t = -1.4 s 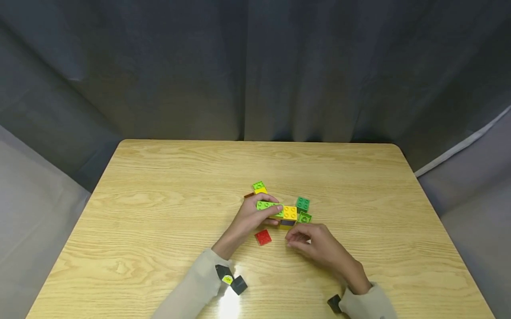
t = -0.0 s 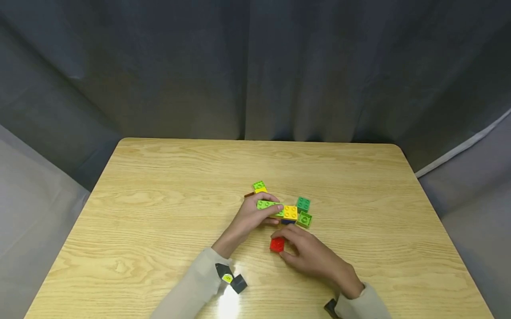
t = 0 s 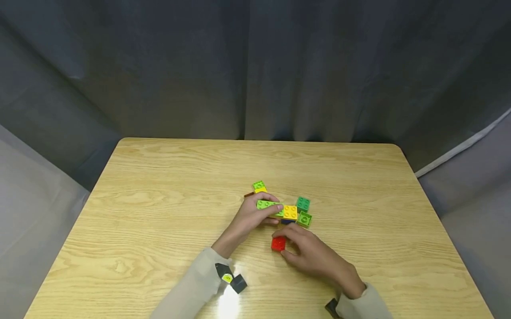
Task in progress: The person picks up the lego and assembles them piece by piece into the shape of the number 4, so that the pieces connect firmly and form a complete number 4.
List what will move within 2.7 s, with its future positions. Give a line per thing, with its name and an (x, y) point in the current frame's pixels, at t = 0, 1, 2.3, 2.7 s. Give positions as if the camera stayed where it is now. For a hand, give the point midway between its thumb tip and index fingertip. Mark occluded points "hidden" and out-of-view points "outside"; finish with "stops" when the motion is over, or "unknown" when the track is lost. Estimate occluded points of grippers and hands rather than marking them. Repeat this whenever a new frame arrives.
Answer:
red lego brick: (279, 244) (293, 212) stops
right hand: (284, 242) (302, 213) (298, 215) (297, 215)

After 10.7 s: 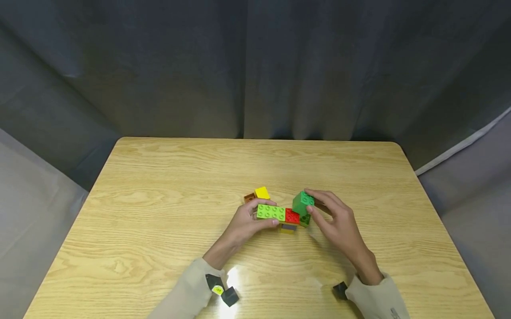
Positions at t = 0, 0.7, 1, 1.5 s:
dark green lego brick: (303, 203) (295, 209) stops
right hand: (312, 199) (302, 207) stops

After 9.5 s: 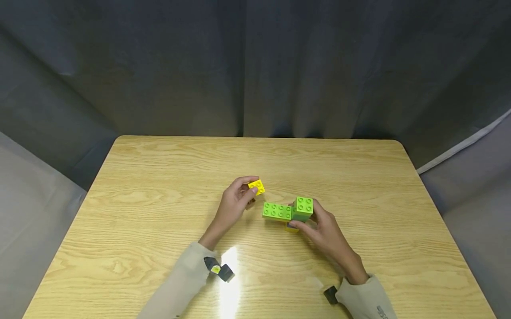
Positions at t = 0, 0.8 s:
yellow lego brick: (256, 187) (264, 199)
left hand: (266, 183) (272, 192)

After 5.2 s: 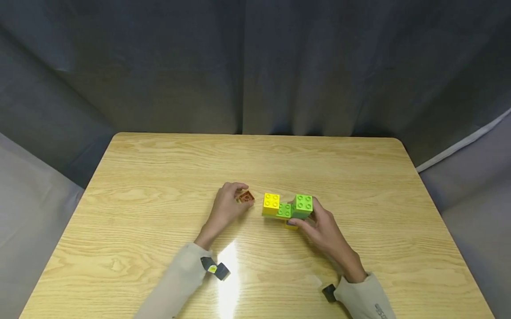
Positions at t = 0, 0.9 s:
left hand: (258, 194) (260, 183)

